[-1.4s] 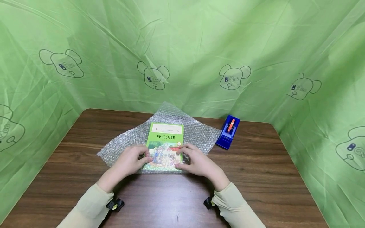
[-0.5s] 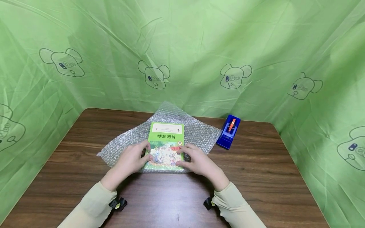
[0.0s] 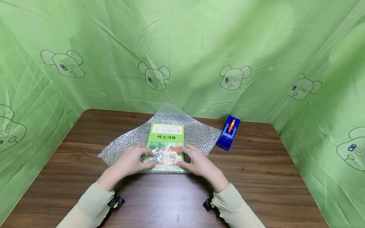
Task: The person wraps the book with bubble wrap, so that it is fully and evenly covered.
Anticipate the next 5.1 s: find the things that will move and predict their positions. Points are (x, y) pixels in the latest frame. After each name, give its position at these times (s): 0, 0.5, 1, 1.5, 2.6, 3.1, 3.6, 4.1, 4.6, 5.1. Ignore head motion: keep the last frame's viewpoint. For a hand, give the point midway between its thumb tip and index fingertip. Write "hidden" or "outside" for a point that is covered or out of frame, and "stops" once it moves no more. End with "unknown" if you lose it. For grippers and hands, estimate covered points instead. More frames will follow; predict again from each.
left hand: (153, 162) (153, 163) (152, 163) (151, 163) (149, 115) (154, 114) (162, 117) (163, 128) (161, 131) (162, 138)
right hand: (176, 159) (173, 161) (172, 166) stops

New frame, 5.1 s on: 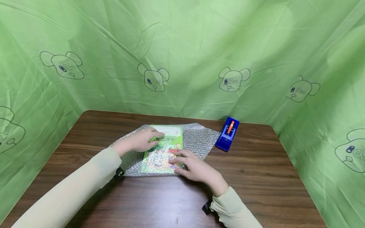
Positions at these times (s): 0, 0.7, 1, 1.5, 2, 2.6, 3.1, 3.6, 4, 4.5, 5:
left hand: (161, 140) (162, 150) stops
right hand: (171, 168) (171, 168) (172, 167) (172, 167) (171, 167) (173, 167) (173, 166) (174, 166) (190, 154) (212, 152) (207, 151)

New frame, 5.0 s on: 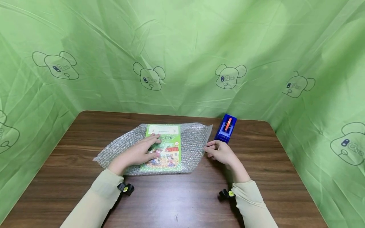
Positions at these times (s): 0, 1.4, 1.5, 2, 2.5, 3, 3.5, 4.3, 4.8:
clear bubble wrap sheet: (158, 148) (158, 147) (158, 147) (155, 147) (151, 148) stops
right hand: (205, 149) (199, 141) (198, 140) (193, 139) (182, 137) (167, 142) (168, 137) (167, 144) (165, 145)

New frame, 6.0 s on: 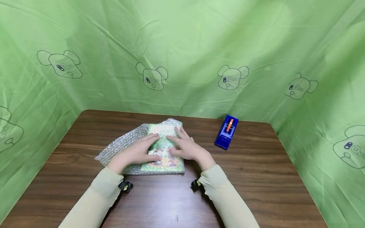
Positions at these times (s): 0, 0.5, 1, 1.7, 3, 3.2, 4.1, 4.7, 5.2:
right hand: (166, 145) (167, 146) (166, 147) (167, 147) (167, 153) stops

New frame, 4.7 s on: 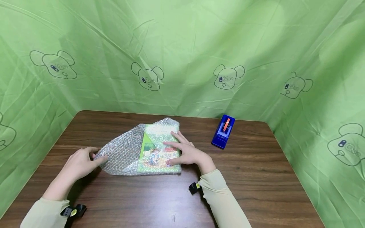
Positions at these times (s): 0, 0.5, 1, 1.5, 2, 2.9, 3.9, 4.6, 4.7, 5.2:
clear bubble wrap sheet: (147, 148) (147, 148) (148, 148) (151, 148) (159, 147) stops
left hand: (99, 155) (98, 157) (108, 149) (120, 139) (149, 139) (166, 153) (165, 156) (156, 151) stops

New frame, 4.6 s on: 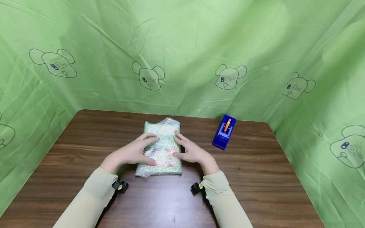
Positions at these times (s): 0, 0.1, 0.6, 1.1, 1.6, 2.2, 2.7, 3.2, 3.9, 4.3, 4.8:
right hand: (172, 145) (172, 145) (172, 145) (172, 145) (173, 145) (181, 149) (212, 137) (229, 131) (226, 136) stops

